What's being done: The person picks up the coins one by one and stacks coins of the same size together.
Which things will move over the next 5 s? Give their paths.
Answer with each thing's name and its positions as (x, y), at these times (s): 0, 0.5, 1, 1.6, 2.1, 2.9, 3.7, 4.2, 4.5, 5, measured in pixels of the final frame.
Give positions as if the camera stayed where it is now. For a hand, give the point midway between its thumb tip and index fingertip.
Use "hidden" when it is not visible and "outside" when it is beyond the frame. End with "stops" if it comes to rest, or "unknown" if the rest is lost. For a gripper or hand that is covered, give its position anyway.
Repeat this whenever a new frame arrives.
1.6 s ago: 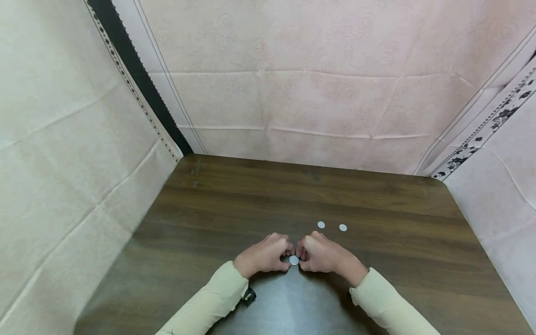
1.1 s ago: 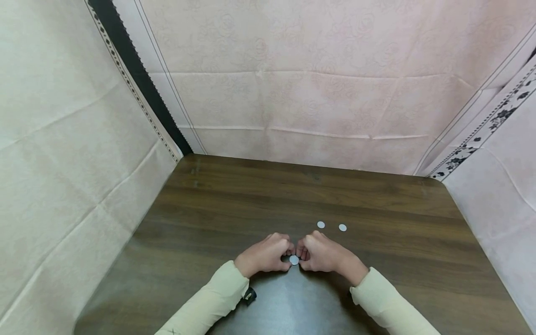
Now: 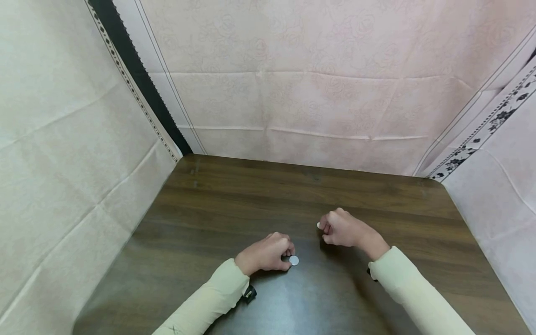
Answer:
small silver coin: (319, 225) (319, 225) (319, 225) (320, 225) (320, 225) (321, 241) (319, 260) stops
left hand: (289, 262) (288, 262) (288, 262) (289, 262) (289, 262) (289, 261) (290, 261) (291, 258) (301, 258) (309, 262)
right hand: (322, 234) (323, 227) (324, 227) (324, 228) (323, 228) (325, 243) (323, 261) stops

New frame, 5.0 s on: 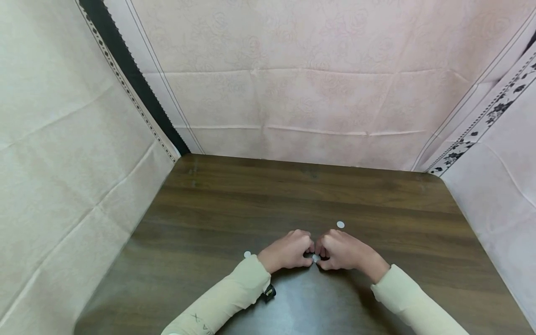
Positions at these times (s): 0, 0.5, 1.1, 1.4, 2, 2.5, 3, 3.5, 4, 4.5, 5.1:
small silver coin: (340, 224) (340, 224) (340, 224) (340, 224) (340, 224) (339, 224) (339, 224) (339, 225) (338, 227) (337, 236) (326, 249)
right hand: (319, 260) (318, 261) (329, 246) (338, 232) (340, 225) (341, 227) (341, 227) (342, 228) (342, 230) (342, 237) (331, 249)

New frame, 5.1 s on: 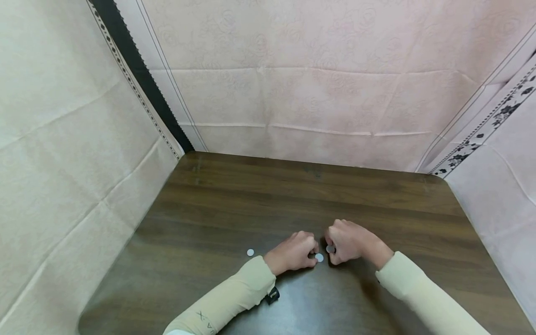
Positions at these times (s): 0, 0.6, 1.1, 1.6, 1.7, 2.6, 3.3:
small silver coin: (330, 248) (323, 255) stops
right hand: (335, 249) (329, 257) (325, 260) stops

